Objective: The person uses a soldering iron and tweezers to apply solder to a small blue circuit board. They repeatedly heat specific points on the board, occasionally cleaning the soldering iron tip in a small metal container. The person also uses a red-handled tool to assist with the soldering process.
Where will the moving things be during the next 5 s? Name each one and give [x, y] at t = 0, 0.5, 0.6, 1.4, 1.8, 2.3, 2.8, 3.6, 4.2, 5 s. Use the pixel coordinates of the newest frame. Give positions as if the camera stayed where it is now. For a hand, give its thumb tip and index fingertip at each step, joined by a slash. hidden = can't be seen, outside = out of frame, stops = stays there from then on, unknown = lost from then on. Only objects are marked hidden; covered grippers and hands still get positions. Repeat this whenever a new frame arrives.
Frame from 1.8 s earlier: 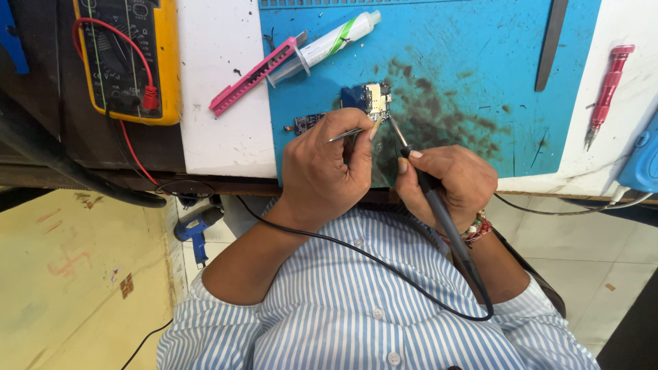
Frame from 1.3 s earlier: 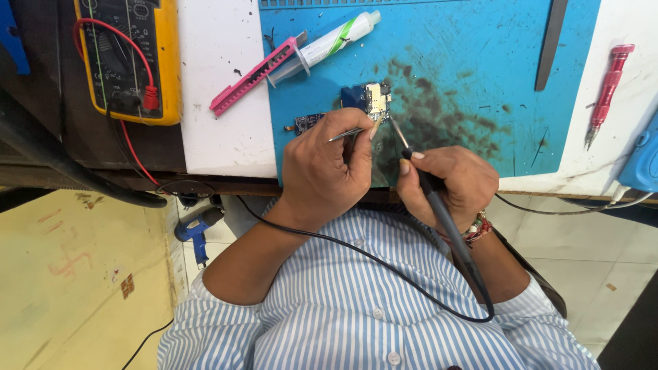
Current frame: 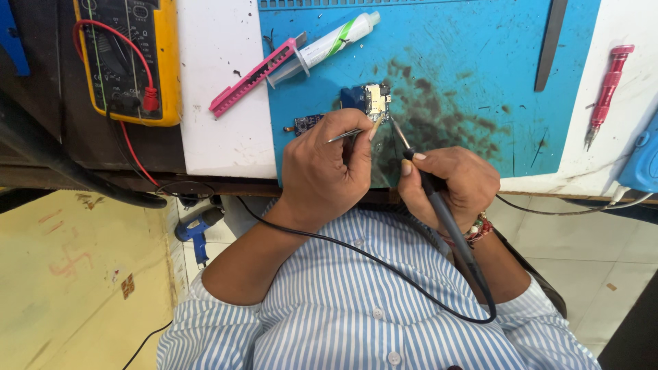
right hand: [407, 162]/[420, 159] [403, 162]/[416, 159] [403, 163]/[416, 160] [403, 163]/[415, 159] [404, 163]/[418, 162] [403, 163]/[418, 162] [399, 164]/[413, 163] [392, 168]/[406, 164] [397, 168]/[411, 167] [397, 166]/[409, 164]

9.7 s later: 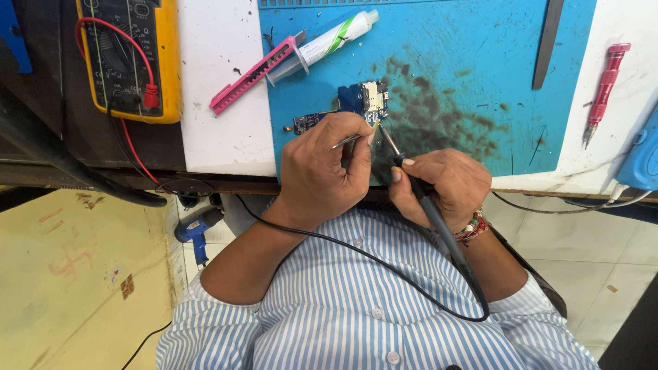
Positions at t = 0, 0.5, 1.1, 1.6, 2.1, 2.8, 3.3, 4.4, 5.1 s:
grey and black soldering iron: [426, 199] [425, 199] [426, 200] [429, 201] [427, 198] [424, 199] [428, 197] [425, 199] [443, 179]
right hand: [397, 167]/[410, 165] [395, 166]/[409, 165] [397, 167]/[411, 165] [401, 166]/[413, 166] [398, 165]/[412, 163] [396, 164]/[408, 163] [401, 163]/[414, 162] [396, 165]/[407, 163] [407, 149]/[417, 134]

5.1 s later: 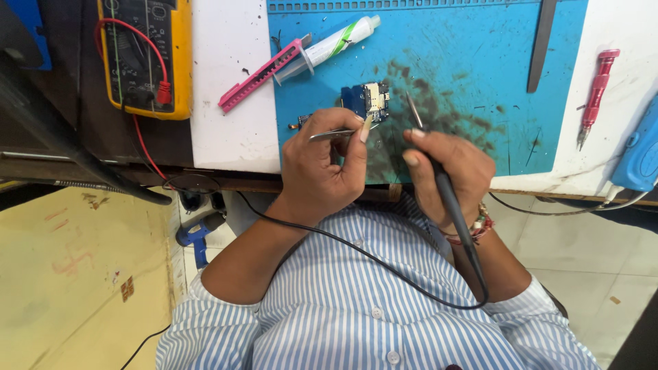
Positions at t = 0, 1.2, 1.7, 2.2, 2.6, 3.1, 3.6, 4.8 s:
grey and black soldering iron: [441, 177] [455, 167] [429, 198] [426, 195] stops
small blue circuit board: [347, 107] [356, 91] stops
right hand: [406, 147]/[415, 133] [435, 144]/[438, 117] [403, 166]/[414, 163] [396, 166]/[410, 162] stops

